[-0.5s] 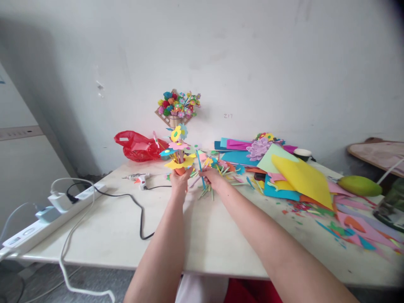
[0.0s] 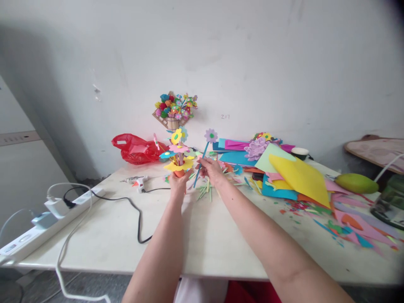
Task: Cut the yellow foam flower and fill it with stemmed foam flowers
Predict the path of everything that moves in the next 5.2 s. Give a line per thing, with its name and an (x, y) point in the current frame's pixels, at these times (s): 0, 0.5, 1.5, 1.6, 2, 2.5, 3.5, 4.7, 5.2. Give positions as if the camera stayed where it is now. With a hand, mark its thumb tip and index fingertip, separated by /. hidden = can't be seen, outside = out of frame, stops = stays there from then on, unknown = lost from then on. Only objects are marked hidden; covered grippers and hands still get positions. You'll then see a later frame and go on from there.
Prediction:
purple foam flower with blue stem: (207, 146) (227, 132) (207, 126) (203, 128) (203, 133) (200, 139) (199, 149) (194, 148) (196, 151)
right hand: (199, 157)/(199, 162) (214, 141)/(216, 146) (196, 141)/(197, 146) (193, 143)/(196, 148) (192, 144)/(195, 146) (189, 148)/(194, 150) (194, 154)/(196, 140) (201, 155)/(202, 151) (194, 160)/(192, 160)

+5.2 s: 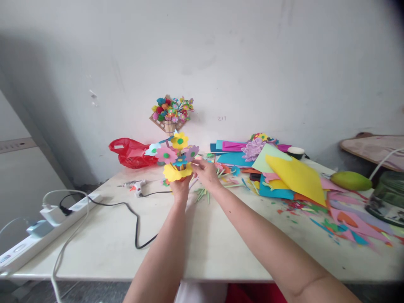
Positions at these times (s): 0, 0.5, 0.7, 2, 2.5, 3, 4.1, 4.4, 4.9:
purple foam flower with blue stem: (192, 154) (197, 155) (198, 154) hidden hidden hidden (193, 140) (196, 140) (199, 141)
blue foam flower with yellow stem: hidden hidden hidden hidden hidden (221, 181) (215, 167) (213, 163) (237, 134)
right hand: (191, 163)/(189, 163) (193, 163)/(194, 167) (193, 162)/(196, 169) (197, 170)/(197, 169) (202, 173)/(201, 173) (220, 169)/(219, 166) unknown

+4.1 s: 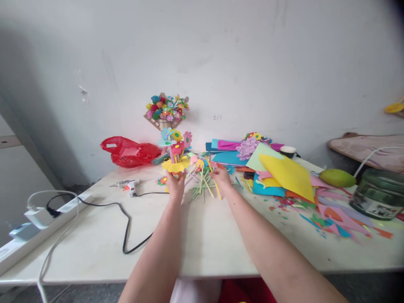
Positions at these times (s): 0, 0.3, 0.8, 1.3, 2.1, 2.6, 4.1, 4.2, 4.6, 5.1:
purple foam flower with blue stem: (187, 139) (190, 139) (194, 140) (197, 140) (198, 140) (199, 141) (201, 141) (201, 141) (199, 140) hidden
blue foam flower with yellow stem: (210, 166) (208, 162) (230, 133) (214, 129) (195, 132) (188, 136) (189, 145) (189, 145) (189, 149) (188, 151)

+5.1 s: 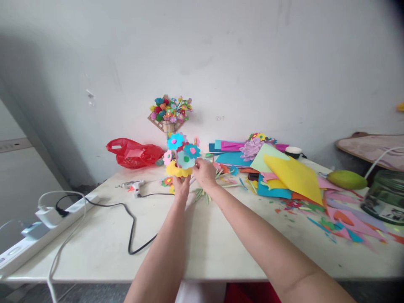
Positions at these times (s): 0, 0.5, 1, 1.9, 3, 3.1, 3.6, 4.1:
green foam flower with pale green stem: hidden hidden hidden hidden hidden hidden (208, 174) (212, 158)
left hand: (190, 172)/(186, 169) (187, 173)/(183, 172) (188, 170)/(178, 172) (197, 173)/(187, 171) stops
right hand: (191, 163)/(192, 164) (201, 174)/(199, 172) (210, 173)/(207, 171) (198, 164)/(196, 163) (214, 181)/(208, 178) (213, 181)/(207, 178) (211, 176)/(209, 178) (211, 162)/(213, 157)

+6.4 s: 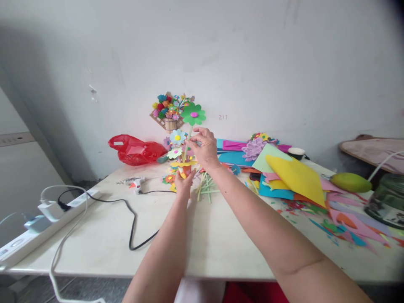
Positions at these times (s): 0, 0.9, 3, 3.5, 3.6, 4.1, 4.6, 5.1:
purple foam flower with blue stem: hidden hidden (159, 157) (160, 152) (160, 151) (161, 146) hidden hidden
green foam flower with pale green stem: (192, 122) (190, 130) (179, 163) (186, 167) (188, 166) (171, 149) (171, 143) (174, 137)
right hand: (186, 140)/(187, 143) (187, 149)/(189, 152) (205, 165)/(205, 160) (194, 170)/(194, 160) (196, 168)/(196, 158) (220, 158)/(216, 154) (215, 164)/(213, 165) (224, 163)/(223, 162)

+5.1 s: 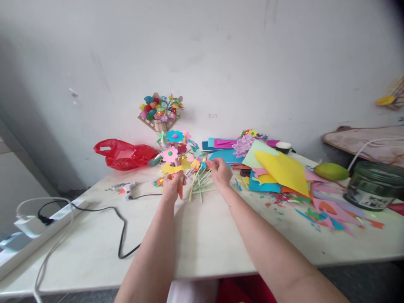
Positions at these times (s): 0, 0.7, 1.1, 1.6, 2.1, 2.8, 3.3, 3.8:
blue foam flower with yellow stem: (193, 145) (185, 143) stops
green foam flower with pale green stem: (160, 140) (151, 145) (152, 144) (152, 143) stops
orange-pink foam flower with pale green stem: hidden hidden hidden hidden hidden (208, 173) (211, 162) (207, 163)
right hand: (214, 162)/(213, 161) (214, 174)/(211, 170) (211, 178)/(208, 174) (212, 183)/(206, 182) (207, 179)/(206, 176) (209, 175)/(210, 176) (210, 164)/(212, 159) (206, 170)/(205, 168)

